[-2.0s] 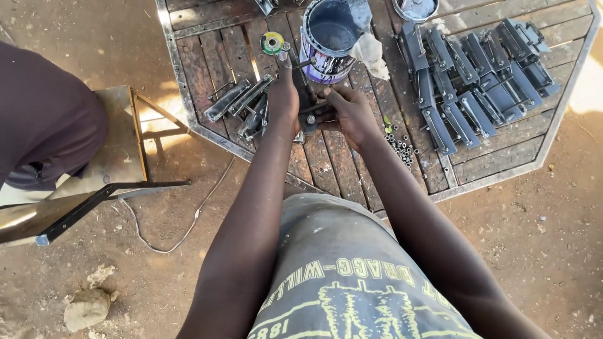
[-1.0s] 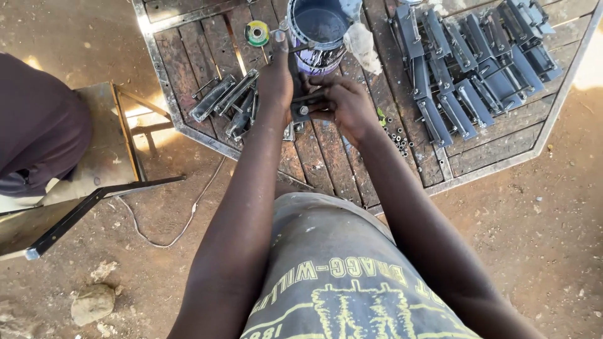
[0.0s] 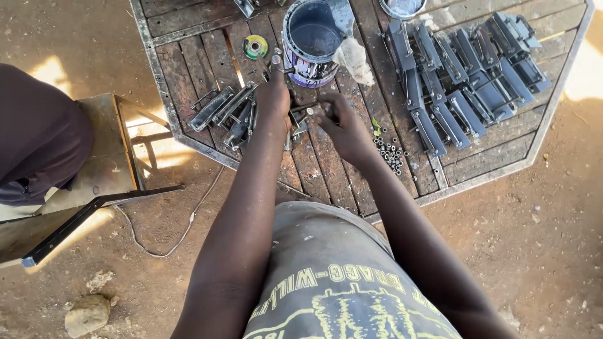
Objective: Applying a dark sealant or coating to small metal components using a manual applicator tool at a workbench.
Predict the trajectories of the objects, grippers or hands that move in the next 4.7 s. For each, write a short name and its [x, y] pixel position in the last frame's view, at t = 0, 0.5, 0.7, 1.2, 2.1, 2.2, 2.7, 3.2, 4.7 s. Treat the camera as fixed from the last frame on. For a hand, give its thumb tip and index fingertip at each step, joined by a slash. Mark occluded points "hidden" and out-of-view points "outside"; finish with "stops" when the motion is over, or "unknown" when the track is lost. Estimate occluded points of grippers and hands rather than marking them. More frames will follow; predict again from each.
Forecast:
metal bracket with bolts: [288, 98] [287, 93] [288, 95] [292, 97] [297, 102] [298, 102] [297, 104] [322, 101] [341, 106]
left hand: [275, 59]/[285, 86] [276, 54]/[289, 82] [270, 54]/[287, 82] [284, 57]/[282, 78] [294, 82]/[286, 86] [294, 84]/[288, 86] [296, 87]/[289, 89] [325, 102]/[318, 94] [346, 101]/[344, 99]
right hand: [317, 118]/[319, 103] [314, 105]/[312, 94] [312, 113]/[312, 101] [312, 120]/[302, 101] [314, 110]/[308, 106] [318, 117]/[310, 110] [319, 120]/[320, 116] [350, 78]/[345, 91] [365, 94]/[367, 96]

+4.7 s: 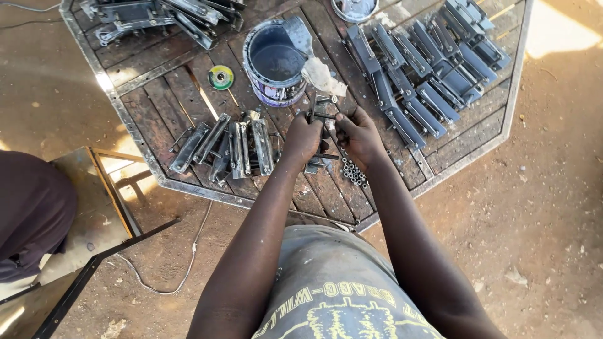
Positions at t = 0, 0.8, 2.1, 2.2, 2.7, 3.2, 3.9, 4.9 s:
metal bracket with bolts: [316, 130] [290, 122] [298, 136] [300, 136] [298, 137] [298, 135] stops
left hand: [319, 125]/[318, 121] [291, 116]/[288, 108] [302, 131]/[287, 123] [311, 133]/[297, 126] [302, 130]/[285, 123] [307, 128]/[290, 117] [303, 129]/[289, 121] [299, 129]/[296, 122]
right hand: [336, 115]/[339, 117] [310, 94]/[309, 113] [350, 145]/[355, 144] [342, 132]/[343, 137] [317, 123]/[317, 121] [317, 116]/[315, 118] [319, 123]/[319, 120] [320, 121]/[322, 116]

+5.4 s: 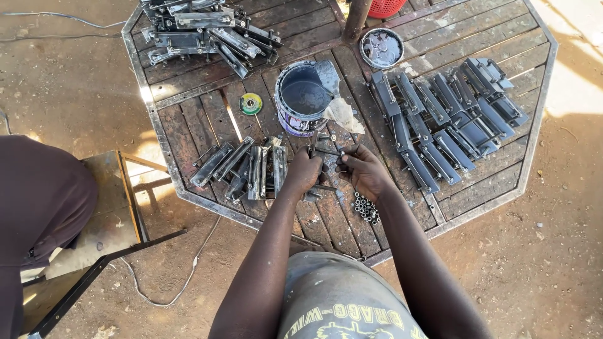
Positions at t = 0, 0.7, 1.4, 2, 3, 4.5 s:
right hand: [343, 155]/[344, 151] [345, 145]/[343, 150] [348, 144]/[339, 149] [355, 145]/[341, 164] [344, 135]/[346, 150] [337, 143]/[340, 142]

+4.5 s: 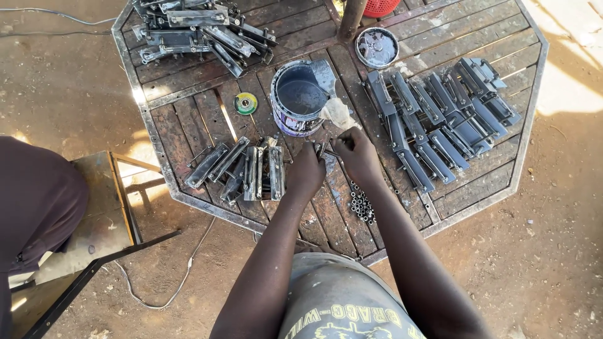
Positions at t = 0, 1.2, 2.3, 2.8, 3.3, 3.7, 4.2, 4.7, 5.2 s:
metal bracket with bolts: [319, 156] [315, 151] [314, 153] [277, 155] [243, 155] stops
metal bracket with bolts: hidden hidden hidden hidden hidden outside outside outside [181, 63]
left hand: [323, 160]/[317, 154] [318, 158]/[313, 150] [318, 159]/[312, 155] [290, 165]/[281, 160] [261, 173]/[240, 164] [254, 166]/[239, 162] [194, 89]/[183, 90] [175, 2]/outside [172, 59]/[180, 62]
right hand: [336, 143]/[339, 141] [334, 131]/[337, 136] [325, 138]/[333, 137] [349, 162]/[349, 168] [381, 185]/[383, 188] [356, 182]/[355, 179] [232, 116]/[228, 118] [230, 93]/[229, 96] [213, 80]/[216, 80]

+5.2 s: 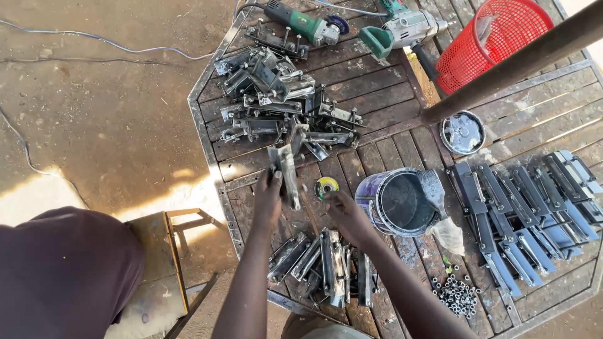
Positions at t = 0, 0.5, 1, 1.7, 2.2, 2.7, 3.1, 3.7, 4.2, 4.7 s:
metal bracket with bolts: [286, 175] [318, 211] [385, 252] [479, 297] [457, 297] [433, 293] [437, 308] [446, 319] [460, 321] [465, 325]
left hand: [282, 175]/[282, 169] [319, 205]/[309, 201] [383, 249]/[382, 244] [475, 279]/[458, 271] [447, 278]/[438, 270] [426, 275]/[419, 273] [436, 290]/[427, 281] [438, 301]/[426, 275] [460, 309]/[463, 297] [457, 305]/[461, 296]
right hand: [329, 205]/[325, 196] [342, 222]/[332, 215] [429, 252]/[421, 242] [524, 311]/[518, 283] [517, 311]/[508, 287] [501, 307]/[490, 288] [495, 327]/[490, 299] [518, 329]/[508, 312] [526, 320]/[515, 303] [510, 326]/[505, 309]

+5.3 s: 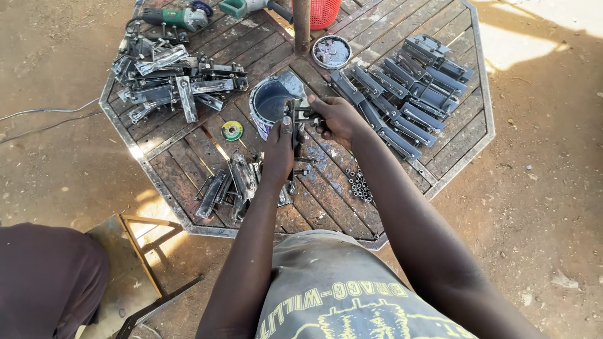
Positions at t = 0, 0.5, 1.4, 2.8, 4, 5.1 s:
metal bracket with bolts: [294, 135] [292, 133] [280, 129] [283, 130] [267, 136] [257, 128]
left hand: [282, 120]/[299, 122] [282, 118]/[299, 121] [269, 117]/[283, 125] [273, 116]/[280, 122] [255, 121]/[260, 130] [241, 114]/[249, 125]
right hand: [308, 95]/[307, 109] [304, 105]/[305, 99] [304, 122]/[307, 109] [306, 106]/[298, 105] [286, 133]/[292, 126] [290, 134]/[283, 129]

